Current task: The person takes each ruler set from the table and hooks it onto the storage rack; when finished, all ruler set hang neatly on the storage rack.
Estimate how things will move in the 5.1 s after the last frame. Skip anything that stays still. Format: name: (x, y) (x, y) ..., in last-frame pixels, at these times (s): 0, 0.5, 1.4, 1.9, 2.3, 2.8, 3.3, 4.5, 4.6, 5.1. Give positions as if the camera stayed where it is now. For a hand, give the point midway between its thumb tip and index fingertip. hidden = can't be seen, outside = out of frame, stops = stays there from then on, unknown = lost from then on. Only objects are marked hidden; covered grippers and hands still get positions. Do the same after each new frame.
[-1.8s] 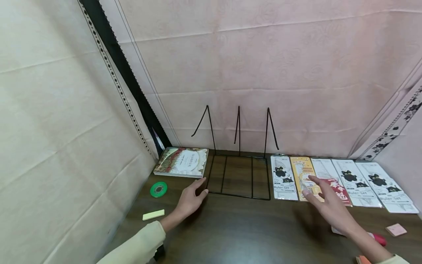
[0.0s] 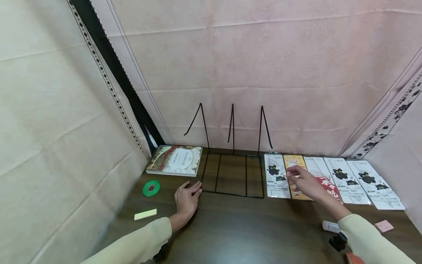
white ruler set with black cartoon print: (276, 175) (276, 175) (276, 175) (278, 176) (280, 176) (263, 168) (241, 164) (217, 160) (215, 160) (212, 158)
right hand: (284, 172) (284, 174) (279, 181) (282, 182) (284, 179) (270, 172) (252, 168) (233, 164) (232, 163) (228, 161)

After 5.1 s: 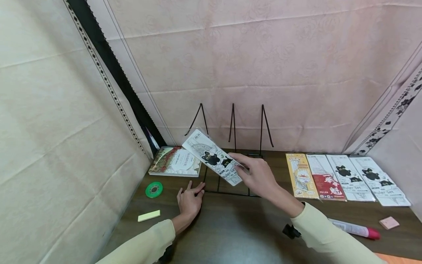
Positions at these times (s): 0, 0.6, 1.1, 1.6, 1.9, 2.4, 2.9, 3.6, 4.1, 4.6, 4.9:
white ruler set with black cartoon print: (214, 158) (215, 153) (214, 145) (212, 139) (211, 138) (211, 136) (210, 134) (205, 131) stops
right hand: (230, 160) (229, 157) (225, 152) (221, 147) (219, 145) (218, 144) (217, 142) (221, 152) (239, 153) (267, 155) (279, 156)

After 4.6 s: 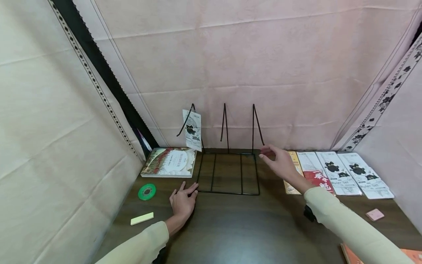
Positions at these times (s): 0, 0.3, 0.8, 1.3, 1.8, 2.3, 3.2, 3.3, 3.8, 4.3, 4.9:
yellow ruler set: (294, 171) (294, 171) (294, 171) (294, 171) (294, 171) (293, 173) (293, 171) (293, 171) (289, 170) (279, 171) (259, 170)
right hand: (259, 153) (270, 155) (291, 157) (295, 165) (293, 167) (293, 168) (293, 170) (293, 169) (290, 168) (280, 167) (263, 169)

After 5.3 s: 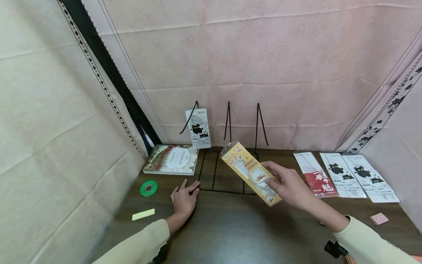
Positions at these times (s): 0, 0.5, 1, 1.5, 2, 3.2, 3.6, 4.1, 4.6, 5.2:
yellow ruler set: (253, 174) (248, 172) (250, 167) (249, 165) (250, 164) (238, 155) (235, 151) (233, 146) (230, 142) (228, 137)
right hand: (260, 174) (258, 173) (260, 169) (259, 167) (259, 165) (243, 159) (240, 155) (237, 150) (234, 146) (231, 141)

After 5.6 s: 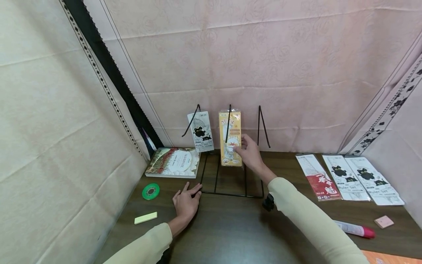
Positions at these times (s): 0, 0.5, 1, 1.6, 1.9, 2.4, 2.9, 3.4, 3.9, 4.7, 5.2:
right hand: (233, 143) (235, 142) (235, 143) (258, 149) (274, 153) (292, 155) (312, 160) (320, 170) (320, 172) (320, 172) (313, 169)

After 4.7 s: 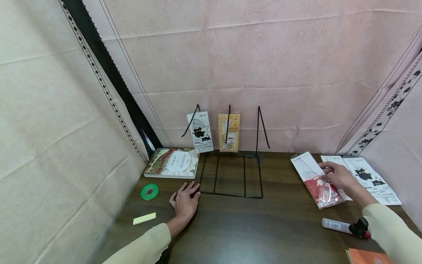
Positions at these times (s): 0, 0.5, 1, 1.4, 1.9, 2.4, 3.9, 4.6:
red and white ruler set: (316, 180) (310, 178) (301, 176) (293, 174) (293, 168) (291, 167) (284, 158) (280, 152)
right hand: (318, 172) (311, 169) (302, 168) (300, 169) (302, 165) (301, 165) (294, 156) (288, 149)

